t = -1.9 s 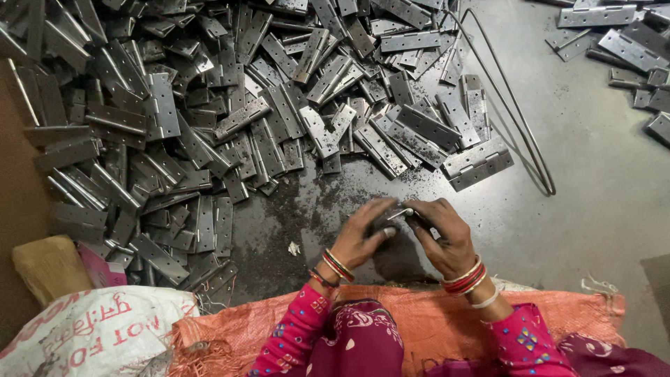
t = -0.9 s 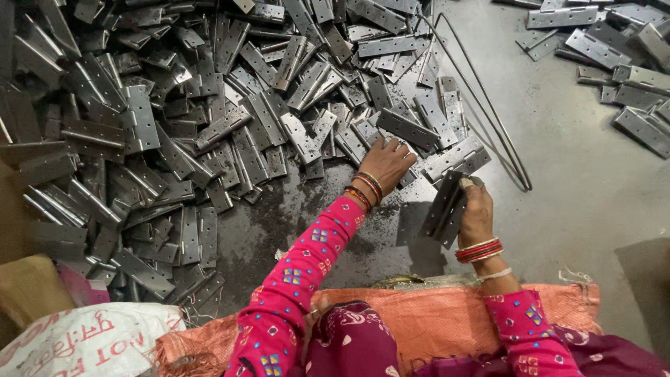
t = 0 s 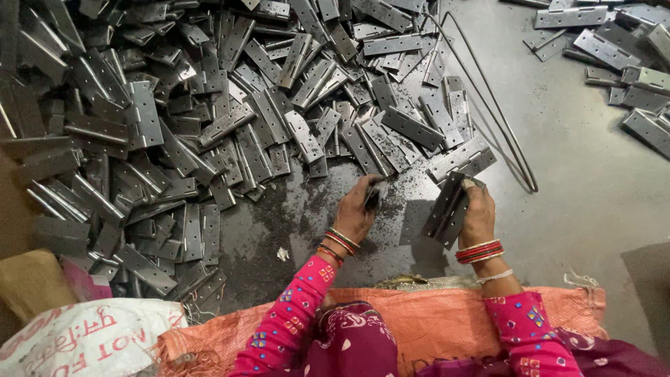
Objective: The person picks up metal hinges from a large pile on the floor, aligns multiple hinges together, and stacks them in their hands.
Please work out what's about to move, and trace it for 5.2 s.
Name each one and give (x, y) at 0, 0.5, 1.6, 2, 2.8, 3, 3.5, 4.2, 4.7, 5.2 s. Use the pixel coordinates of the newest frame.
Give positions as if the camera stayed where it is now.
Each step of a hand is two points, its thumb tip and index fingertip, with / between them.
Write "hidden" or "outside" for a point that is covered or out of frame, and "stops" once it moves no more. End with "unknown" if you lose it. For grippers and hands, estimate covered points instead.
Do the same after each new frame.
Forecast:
stack of metal hinges: (447, 209) (445, 213) (441, 226) (438, 227) (428, 230) (427, 232) (424, 233) (421, 238) (430, 224) (425, 227)
steel hinge: (401, 143) (401, 143) (394, 132) (391, 174) hidden hidden hidden hidden hidden hidden
steel hinge: hidden hidden hidden (376, 140) (376, 140) (380, 150) (395, 180) (396, 193) (392, 187) (387, 187)
steel hinge: hidden hidden hidden hidden (359, 150) (367, 163) (383, 198) (392, 221) stops
left hand: (375, 195)/(373, 177) (365, 183)/(353, 182) (404, 150)/(400, 147) (380, 167)/(375, 156) (413, 174)/(398, 148) (381, 150)/(354, 126) (382, 169)/(363, 146) (388, 183)/(373, 173) (396, 187)/(388, 169) (365, 192)/(371, 184)
right hand: (471, 185)/(461, 182) (468, 184)/(453, 186) (440, 199)/(431, 201) (432, 199)/(429, 204) (433, 197)/(418, 201) (420, 206)/(417, 209) (418, 210)/(415, 210) (410, 213)/(408, 215) (421, 203)/(423, 201) (440, 191)/(422, 200)

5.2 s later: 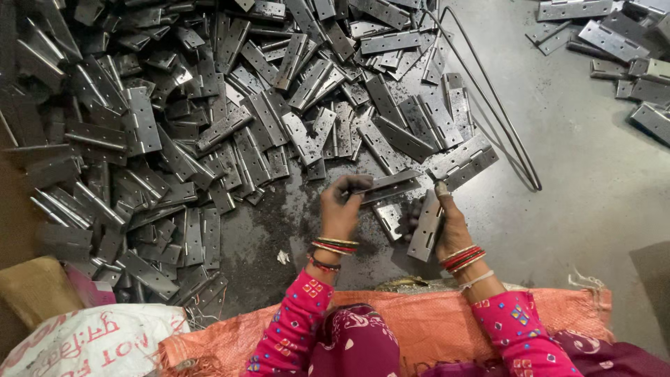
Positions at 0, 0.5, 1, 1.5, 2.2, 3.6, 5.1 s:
steel hinge: (387, 186) (435, 234) hidden hidden hidden hidden hidden
steel hinge: (389, 220) (389, 220) (388, 215) (390, 214) (390, 200) (365, 209) hidden
left hand: (366, 192)/(372, 183) (422, 275)/(433, 233) (382, 223)/(370, 177) (397, 219)/(375, 179) (380, 193)/(375, 187) (358, 197)/(361, 190) (385, 164)/(386, 159)
right hand: (442, 190)/(424, 198) (452, 194)/(433, 193) (438, 197)/(428, 198) (431, 200)/(422, 203) (429, 203)/(424, 201) (426, 207)/(421, 205) (431, 202)/(418, 201)

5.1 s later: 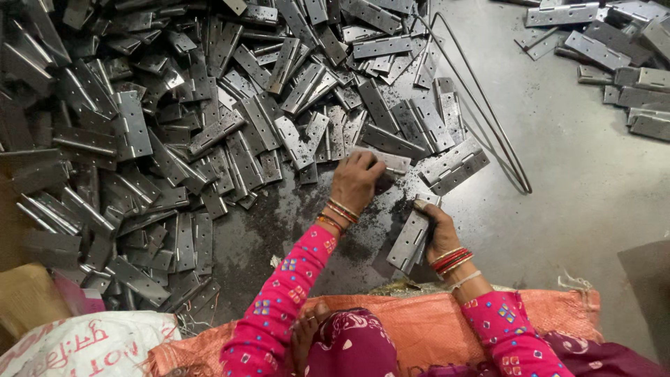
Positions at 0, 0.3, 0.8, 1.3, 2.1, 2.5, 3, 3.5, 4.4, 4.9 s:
stack of metal hinges: (414, 234) (414, 235) (416, 236) (414, 235) (407, 233) (407, 235) (407, 233) (430, 222) (479, 202) (470, 208)
steel hinge: (381, 160) (369, 171) (405, 211) hidden hidden hidden hidden hidden hidden hidden
dark steel hinge: (394, 143) (394, 143) (394, 143) (396, 145) (396, 165) (369, 172) (353, 165) (363, 186) (288, 221) (425, 243)
left hand: (378, 167)/(380, 162) (370, 174)/(363, 167) (414, 211)/(410, 198) (394, 154)/(403, 133) (394, 174)/(383, 166) (375, 163)/(376, 153) (347, 163)/(344, 157) (363, 188)/(363, 185) (298, 217)/(283, 214) (420, 254)/(414, 237)
right hand: (424, 205)/(412, 204) (426, 205)/(414, 205) (428, 202)/(413, 203) (429, 208)/(416, 206) (427, 209)/(420, 210) (427, 210)/(418, 210) (426, 208)/(417, 207) (454, 197)/(447, 195) (511, 179)/(509, 176) (503, 184)/(498, 181)

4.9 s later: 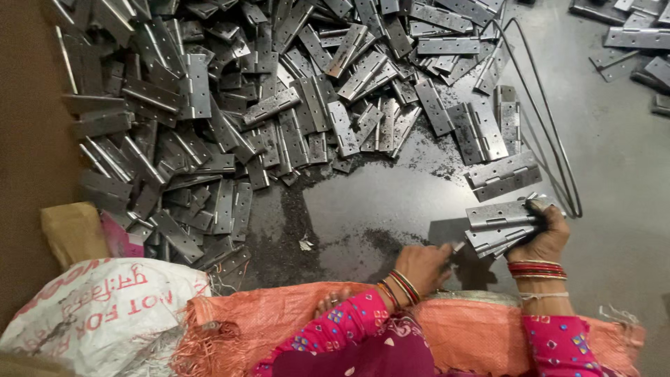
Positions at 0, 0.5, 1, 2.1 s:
stack of metal hinges: (504, 225) (483, 229) (449, 225) (437, 232)
dark steel hinge: (452, 251) (316, 215) (434, 226) hidden
left hand: (443, 263)/(440, 244) (320, 206)/(312, 202) (456, 253)/(431, 215) (427, 250)/(429, 200)
right hand: (544, 206)/(539, 202) (510, 203)/(506, 200) (454, 217)/(457, 204) (420, 251)/(439, 206)

